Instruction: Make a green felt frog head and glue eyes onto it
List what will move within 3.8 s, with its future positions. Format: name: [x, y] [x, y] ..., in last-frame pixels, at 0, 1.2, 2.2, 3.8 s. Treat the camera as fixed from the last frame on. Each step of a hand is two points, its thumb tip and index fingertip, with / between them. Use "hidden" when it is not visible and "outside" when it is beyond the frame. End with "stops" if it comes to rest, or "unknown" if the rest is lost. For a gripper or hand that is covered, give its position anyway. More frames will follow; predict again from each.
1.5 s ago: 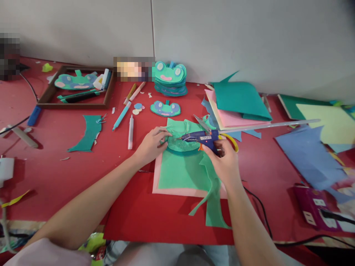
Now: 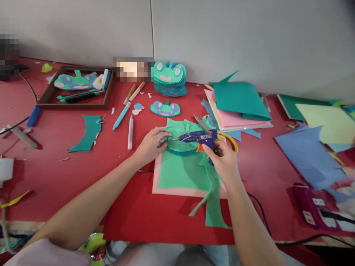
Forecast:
blue hot glue gun: [204, 137] [201, 140] [201, 140] [251, 134]
right hand: [205, 146]/[207, 144] [201, 147]/[205, 147] [201, 148]/[206, 147] [255, 141]/[254, 144]

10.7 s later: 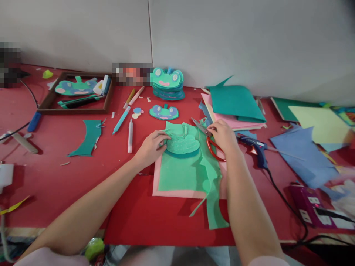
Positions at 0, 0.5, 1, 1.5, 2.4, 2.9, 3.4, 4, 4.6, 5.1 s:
right hand: [211, 129]/[209, 130] [209, 129]/[207, 129] [210, 130]/[207, 129] [213, 129]/[208, 127] [204, 136]/[201, 141] [205, 140]/[202, 143] [207, 141]/[204, 145] [201, 143]/[199, 144] stops

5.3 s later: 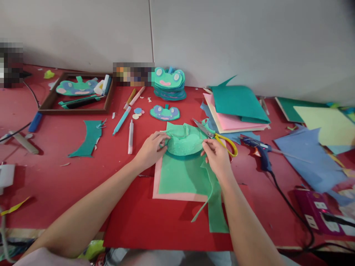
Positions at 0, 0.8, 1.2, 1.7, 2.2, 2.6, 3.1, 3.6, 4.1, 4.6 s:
light green felt frog head cutout: [185, 146] [188, 139] [187, 140] [186, 139] [186, 139] [192, 135] stops
left hand: [165, 146]/[170, 140] [164, 139]/[168, 142] [166, 140]/[167, 143] [164, 138]/[166, 143] [164, 137]/[167, 138] [163, 138]/[169, 133] [166, 142]/[167, 140] [165, 142]/[163, 142] [164, 140]/[165, 138] [165, 141]/[165, 139]
right hand: [204, 142]/[203, 143] [210, 139]/[208, 137] [208, 139]/[207, 137] [207, 140]/[205, 139] [208, 140]/[207, 139] [213, 139]/[213, 137] stops

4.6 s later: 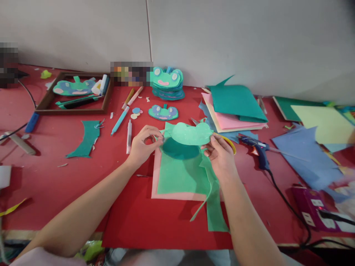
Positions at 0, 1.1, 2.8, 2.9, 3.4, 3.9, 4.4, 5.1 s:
light green felt frog head cutout: [191, 135] [185, 138] [196, 133] [202, 133] [193, 139] [189, 141] [187, 135] [188, 140]
left hand: [163, 141]/[163, 139] [161, 137]/[165, 141] [170, 147]/[171, 150] [170, 146]/[169, 144] [169, 145]/[171, 141] [169, 145]/[167, 144] [164, 142]/[163, 141] [167, 144]/[166, 144]
right hand: [211, 138]/[212, 136] [208, 139]/[207, 136] [209, 139]/[209, 141] [207, 141]/[209, 142] [199, 148]/[202, 149] [198, 148]/[200, 150] [199, 143]/[203, 143] [208, 139]/[211, 139]

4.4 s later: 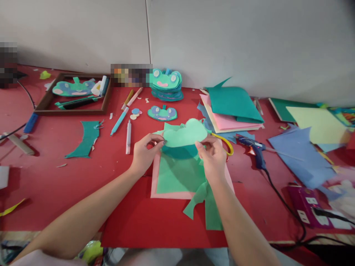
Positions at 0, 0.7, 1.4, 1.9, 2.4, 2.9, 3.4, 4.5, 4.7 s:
light green felt frog head cutout: [186, 135] [186, 140] [183, 144] [182, 146] [181, 149] stops
left hand: [163, 142]/[162, 141] [166, 144]/[166, 144] [163, 141]/[163, 139] [164, 145]/[165, 142] [165, 148]/[165, 144] [164, 146]/[165, 142] [164, 147]/[165, 143] [163, 146]/[166, 141] [155, 145]/[163, 137]
right hand: [197, 143]/[202, 143] [206, 139]/[209, 139] [201, 142]/[203, 145] [199, 145]/[201, 150] [196, 147]/[201, 152] stops

